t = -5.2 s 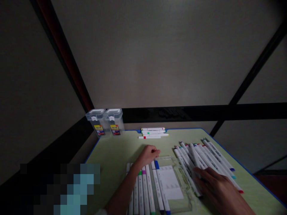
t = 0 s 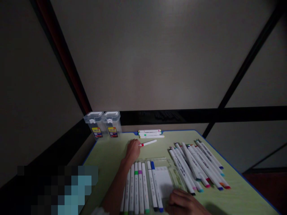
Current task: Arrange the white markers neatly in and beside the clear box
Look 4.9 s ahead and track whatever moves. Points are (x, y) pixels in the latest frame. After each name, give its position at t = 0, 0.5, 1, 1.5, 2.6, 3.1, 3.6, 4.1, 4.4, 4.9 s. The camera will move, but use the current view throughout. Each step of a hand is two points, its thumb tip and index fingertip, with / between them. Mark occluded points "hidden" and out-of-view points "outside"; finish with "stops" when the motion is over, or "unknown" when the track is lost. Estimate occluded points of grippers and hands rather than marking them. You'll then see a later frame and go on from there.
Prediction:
white marker with red band: (147, 143) (146, 150) (152, 156) (155, 158) (155, 166) (154, 167) (157, 167) (157, 168) (155, 166) (155, 170)
left hand: (140, 146)/(141, 146) (139, 148)/(140, 148) (143, 156)/(143, 155) (145, 156)/(144, 156) (146, 153)/(143, 159) (145, 153)/(142, 160) (147, 156)/(145, 161) (148, 160)/(148, 165) (149, 158)/(144, 155) (147, 157)/(144, 155)
right hand: (166, 214)/outside outside (177, 180)/(170, 177) (175, 178)/(168, 166) (175, 183)/(165, 174) (173, 187)/(162, 180) (174, 182)/(166, 175) (175, 183)/(167, 177) (176, 186)/(166, 180) (175, 192)/(162, 188)

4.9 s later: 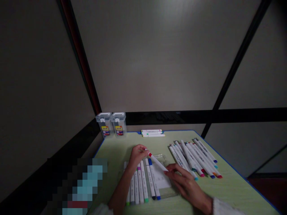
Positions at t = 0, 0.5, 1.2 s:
white marker with red band: (157, 162) (156, 165) (157, 171)
right hand: (173, 177)/(162, 174) (172, 183)/(161, 180) (165, 193)/(158, 182)

